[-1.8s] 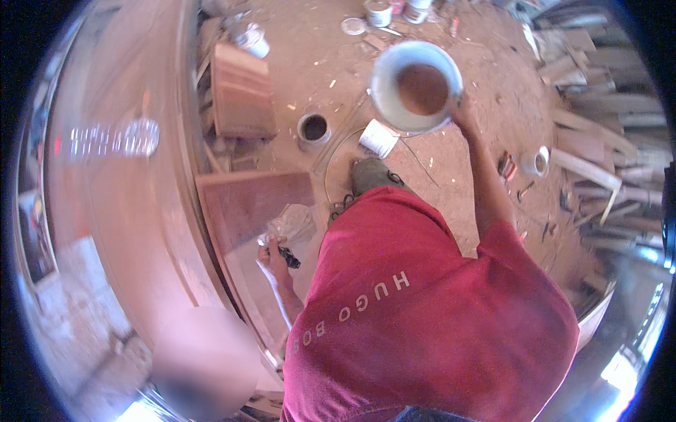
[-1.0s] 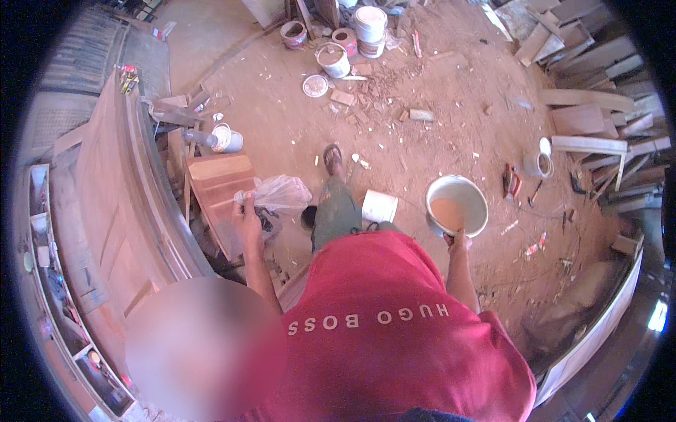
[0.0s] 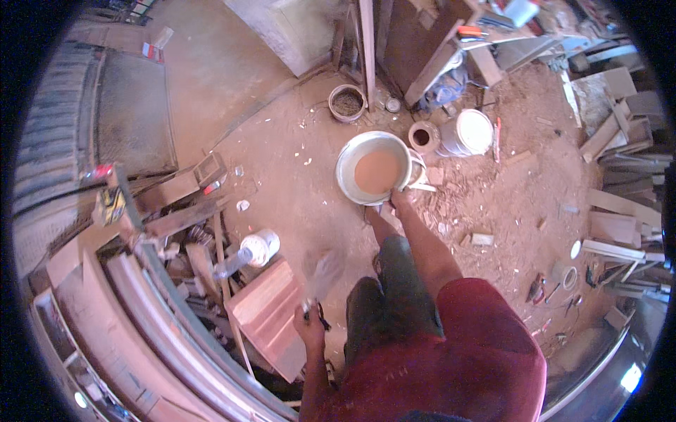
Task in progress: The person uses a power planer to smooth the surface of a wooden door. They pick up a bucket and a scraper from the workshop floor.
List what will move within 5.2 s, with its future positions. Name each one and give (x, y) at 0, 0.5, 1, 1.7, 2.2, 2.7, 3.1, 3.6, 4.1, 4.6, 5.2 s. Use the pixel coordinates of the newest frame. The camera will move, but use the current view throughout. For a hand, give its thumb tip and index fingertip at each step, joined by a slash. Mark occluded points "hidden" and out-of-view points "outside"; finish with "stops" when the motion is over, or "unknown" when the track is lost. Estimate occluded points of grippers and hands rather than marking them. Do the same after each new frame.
pale bucket with brown liquid: (374, 167) (368, 136) (366, 143) stops
clear plastic bag: (324, 272) (330, 245) (318, 201) (455, 236) (523, 255) (541, 260) (549, 260) stops
small black scraper: (322, 318) (322, 289) (292, 243) (373, 188) (511, 240) (532, 255) (539, 251) (538, 247) (535, 257) (548, 253) (548, 253)
left hand: (313, 303)/(316, 307) (317, 250)/(314, 252) (301, 217)/(297, 222) (428, 233)/(422, 239) (558, 295)/(555, 297) (568, 289)/(565, 287) (572, 286)/(572, 279) (568, 282)/(567, 279) (561, 296)/(563, 291) (572, 308)/(573, 304) (509, 374)/(510, 368)
right hand: (391, 186)/(397, 187) (366, 175)/(372, 171) (406, 244)/(411, 245) (411, 335)/(409, 331) (458, 377)/(457, 374) (477, 362)/(473, 360) (529, 368)/(524, 367) (540, 370)/(535, 370) (541, 367)/(536, 366) (523, 369)/(519, 367) (468, 365)/(466, 360)

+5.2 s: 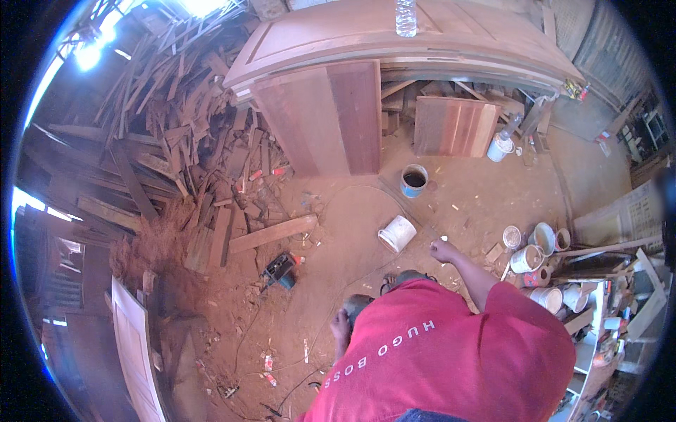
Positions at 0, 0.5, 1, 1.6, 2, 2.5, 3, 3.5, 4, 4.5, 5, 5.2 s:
clear plastic bottle with red cap: (406, 17) (406, 17) (408, 1) (432, 13) (438, 159) (417, 398) outside (555, 407) (636, 315) (636, 298) (629, 299) (627, 297)
left hand: (343, 311)/(346, 314) (323, 219)/(324, 223) (303, 183)/(303, 189) (302, 167)/(303, 171) (338, 131)/(340, 136) (346, 195)/(343, 197) (436, 251)/(427, 248) (505, 269)/(498, 270) (464, 273)/(457, 275) (489, 315)/(481, 318) (499, 307)/(489, 308) (466, 316)/(457, 318)
right hand: (431, 252)/(433, 252) (437, 166)/(436, 166) (399, 7)/(424, 4) (424, 11)/(442, 6) (429, 152)/(460, 175) (418, 384)/(411, 410) outside (547, 401)/outside (631, 310)/(634, 324) (632, 291)/(635, 303) (621, 300)/(624, 314) (608, 297)/(609, 308)

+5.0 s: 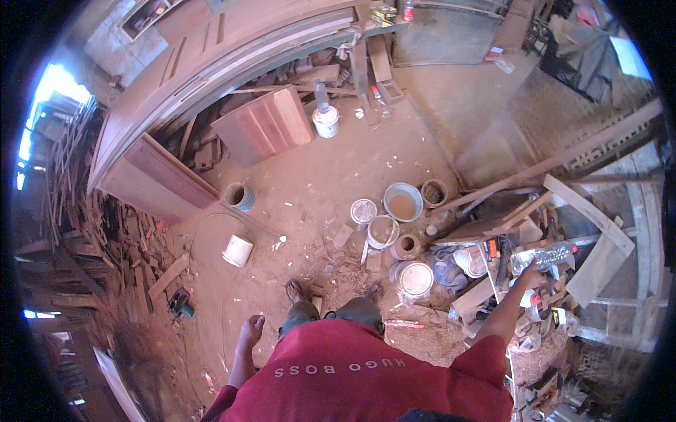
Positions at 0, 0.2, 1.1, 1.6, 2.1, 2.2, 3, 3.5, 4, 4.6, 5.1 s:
left hand: (261, 319)/(260, 319) (245, 328)/(245, 329) (217, 332)/(223, 334) (190, 307)/(195, 308) (186, 305)/(188, 306) (182, 307)/(185, 310) (143, 298)/(148, 299) (108, 249)/(111, 250) (77, 176)/(77, 174) (105, 116)/(105, 112) (102, 119)/(103, 117)
right hand: (532, 260)/(545, 277) (489, 269)/(499, 282) (252, 234)/(257, 227) (237, 217)/(242, 214) (234, 206)/(239, 204) (228, 209)/(232, 206) (132, 208)/(135, 205) (94, 166)/(95, 164) (84, 171)/(85, 168) (91, 166)/(93, 163) (93, 165)/(94, 163)

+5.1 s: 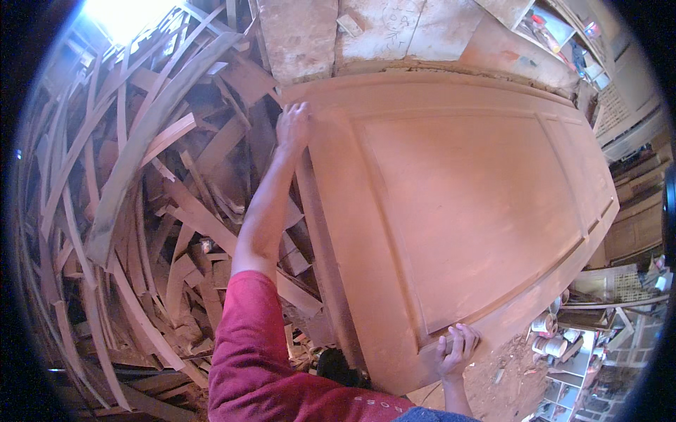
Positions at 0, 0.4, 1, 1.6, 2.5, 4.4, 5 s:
thin brown wooden stick: hidden (227, 132) (258, 208) (248, 226) hidden hidden hidden
long grey wooden plank: (156, 127) (156, 127) (156, 127) (160, 111) (251, 235) hidden hidden
short flat wooden strip: hidden hidden hidden hidden hidden (269, 119) (448, 209)
left hand: (308, 116)/(308, 110) (239, 167)/(234, 150) (273, 262)/(263, 249) (130, 205)/(105, 172) (279, 335)/(252, 310) (275, 166)/(280, 155) (467, 278)/(463, 256)
right hand: (444, 337)/(454, 330) (445, 336)/(453, 330) (446, 332)/(452, 327) (444, 333)/(452, 326) (443, 332)/(451, 326) (441, 340)/(449, 333) (484, 272)/(482, 254)

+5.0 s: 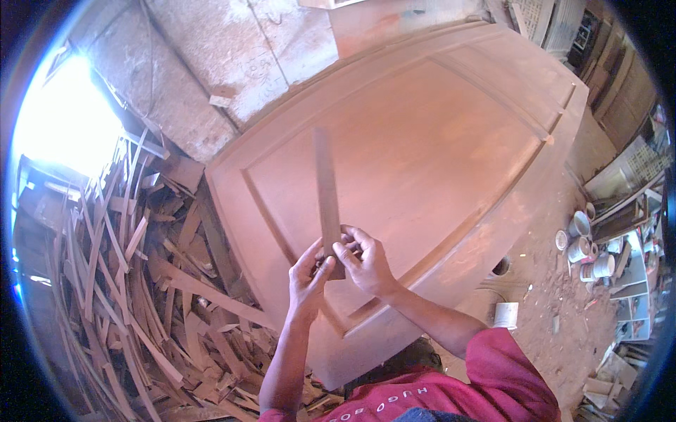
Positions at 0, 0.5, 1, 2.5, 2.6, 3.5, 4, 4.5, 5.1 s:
short flat wooden strip: (328, 200) (413, 134) (365, 87) (365, 87) (365, 87) (365, 87) (365, 87) (365, 87) hidden
narrow pale wooden slat: (100, 247) (100, 247) (100, 247) (100, 247) (100, 247) (98, 231) (100, 226) (95, 239) hidden
left hand: (330, 256)/(325, 238) (352, 231)/(339, 220) (352, 231)/(336, 223) (138, 268)/(123, 254) (136, 262)/(121, 250) (111, 240)/(108, 238) (112, 240)/(105, 236) (128, 223)/(116, 215) (367, 284)/(357, 267)
right hand: (339, 244)/(341, 228) (424, 145)/(420, 143) (338, 67)/(341, 66) (354, 318)/(355, 307) (355, 314)/(359, 303) (365, 313)/(370, 305) (361, 315)/(366, 306) (352, 319)/(354, 310) (454, 340)/(449, 334)

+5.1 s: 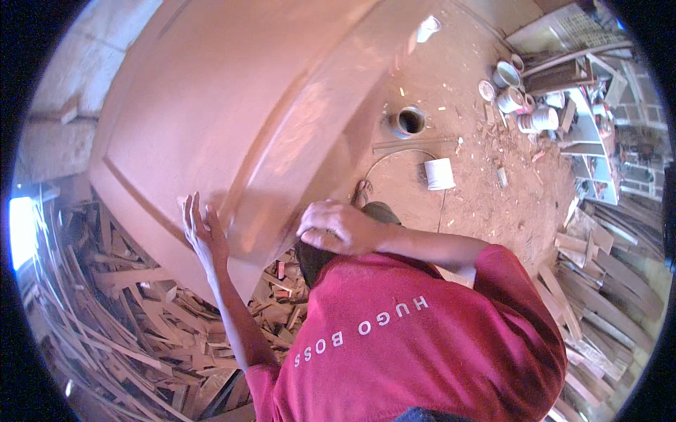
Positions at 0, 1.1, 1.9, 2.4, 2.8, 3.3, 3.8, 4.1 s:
left hand: (208, 205)/(195, 192) (340, 16)/(327, 8) (181, 23)/(168, 26) (177, 23)/(168, 23) unknown
right hand: (308, 239)/(307, 231) (463, 167)/(449, 172) outside outside outside outside outside outside

